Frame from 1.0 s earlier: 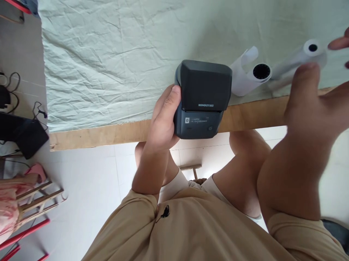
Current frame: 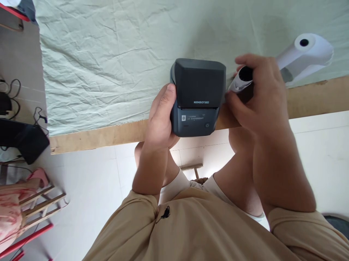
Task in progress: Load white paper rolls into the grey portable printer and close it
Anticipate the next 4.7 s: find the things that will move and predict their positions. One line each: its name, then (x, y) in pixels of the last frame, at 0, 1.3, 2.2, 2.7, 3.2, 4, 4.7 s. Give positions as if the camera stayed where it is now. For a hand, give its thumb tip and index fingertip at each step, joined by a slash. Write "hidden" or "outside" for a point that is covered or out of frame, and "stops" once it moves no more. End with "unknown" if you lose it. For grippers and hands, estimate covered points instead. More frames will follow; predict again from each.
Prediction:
grey portable printer: (197, 97) hidden (193, 92) (192, 82) (194, 85) (196, 96) (196, 99)
thin white paper roll with wide black core: (240, 80) (225, 69) (200, 75) (193, 99) (197, 101) (199, 121) (199, 124)
right hand: (229, 96)/(233, 62) (219, 87)/(225, 64) (196, 89)/(198, 82) (193, 121)/(198, 129) (184, 90)/(184, 52) (201, 108)/(201, 62) unknown

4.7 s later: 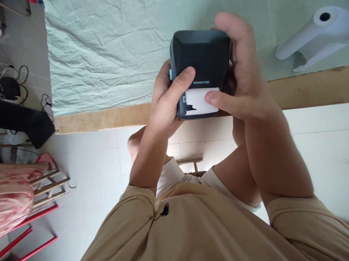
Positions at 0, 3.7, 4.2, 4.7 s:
grey portable printer: (199, 74) hidden hidden (202, 63)
thin white paper roll with wide black core: (201, 100) (274, 44) (252, 51) (252, 50)

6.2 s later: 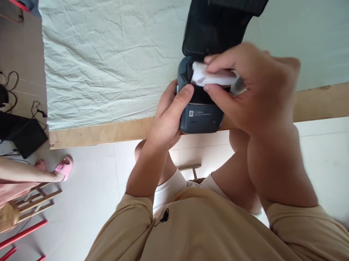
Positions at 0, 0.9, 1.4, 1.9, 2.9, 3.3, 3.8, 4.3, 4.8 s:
grey portable printer: (202, 93) (203, 81) (207, 93) (206, 91) (212, 95) (213, 93) (203, 88) (208, 81) (205, 83)
thick white paper roll with narrow core: (214, 75) (206, 99) (208, 121) (209, 115) (216, 108) (214, 117) (202, 115) (208, 97) (226, 89)
left hand: (190, 63)/(197, 85) (213, 97)/(192, 86) (201, 78)/(198, 85) (201, 78)/(198, 83) (203, 60)/(208, 87) (205, 76)/(207, 79) (172, 71)/(184, 93) (173, 67)/(195, 82) (196, 84)/(204, 81)

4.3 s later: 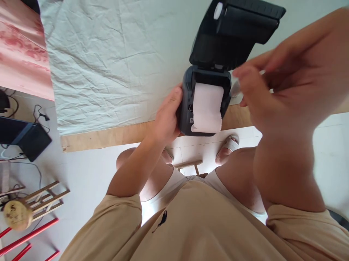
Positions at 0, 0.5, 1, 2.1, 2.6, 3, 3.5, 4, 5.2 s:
grey portable printer: (207, 88) (204, 91) (207, 87) (208, 90) (205, 87) (206, 88) (208, 99) (205, 95) (204, 87)
thin white paper roll with wide black core: (236, 87) (236, 87) (236, 87) (250, 72) (208, 100) (207, 105) (210, 122) (208, 118) (278, 60)
thick white paper roll with narrow core: (208, 103) (224, 95) (305, 52) (280, 60) stops
left hand: (176, 78)/(196, 89) (197, 93)/(204, 87) (199, 86)/(199, 85) (197, 86)/(199, 86) (194, 88)/(199, 87) (207, 115)/(196, 87) (197, 103)/(198, 87) (172, 76)/(199, 89) (188, 89)/(198, 92)
right hand: (204, 100)/(213, 82) (230, 100)/(222, 75) (261, 71)/(278, 51) (246, 88)/(263, 58) (222, 107)/(213, 115) (236, 90)/(252, 43) (213, 110)/(215, 66) (217, 103)/(224, 58) (246, 87)/(256, 58)

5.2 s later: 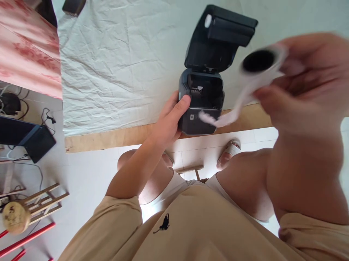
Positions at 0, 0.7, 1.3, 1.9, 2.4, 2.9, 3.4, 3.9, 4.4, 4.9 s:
grey portable printer: (202, 91) (201, 91) (201, 91) (202, 91) (201, 98) (202, 90) (202, 99) (203, 97) (204, 101) (202, 91)
thin white paper roll with wide black core: (262, 67) (263, 81) (237, 81) stops
thick white paper roll with narrow core: (271, 66) (271, 66) (271, 66) (276, 60) (210, 92) (203, 105) (206, 120) (209, 119) (206, 123) (205, 101)
left hand: (187, 94)/(196, 96) (187, 92)/(196, 93) (189, 94)/(195, 94) (188, 94)/(196, 95) (188, 94)/(195, 95) (202, 107)/(193, 90) (205, 112)/(191, 88) (181, 81)/(198, 85) (176, 84)/(190, 98) (170, 82)/(191, 95)
right hand: (238, 91)/(247, 65) (227, 87)/(244, 83) (254, 80)/(287, 35) (254, 78)/(273, 41) (219, 96)/(210, 92) (215, 117)/(217, 117) (222, 97)/(235, 111) (207, 103)/(231, 112) (215, 102)/(252, 104) (231, 78)/(246, 93)

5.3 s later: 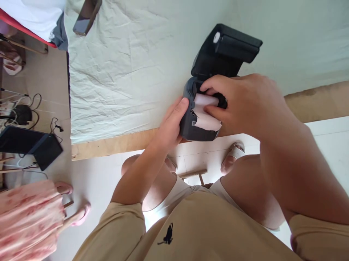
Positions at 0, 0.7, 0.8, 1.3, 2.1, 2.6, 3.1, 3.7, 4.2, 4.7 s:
thin white paper roll with wide black core: (234, 85) (234, 85) (234, 85) (234, 84) (216, 94) (205, 106) (205, 111) (205, 123) (202, 125) (205, 110)
thick white paper roll with narrow core: (206, 102) (295, 58) (273, 66) (278, 70) stops
left hand: (179, 89)/(195, 106) (180, 93)/(197, 101) (179, 93)/(196, 101) (178, 91)/(198, 102) (197, 96)/(197, 94) (191, 97)/(196, 98) (206, 110)/(194, 98) (193, 96)/(197, 97) (174, 89)/(190, 99) (177, 91)/(189, 98)
right hand: (212, 107)/(205, 96) (260, 73)/(268, 60) (255, 79)/(266, 60) (225, 98)/(229, 72) (219, 100)/(214, 84) (209, 117)/(212, 119) (240, 93)/(252, 47) (207, 108)/(208, 81) (208, 118)/(216, 76) (214, 102)/(223, 86)

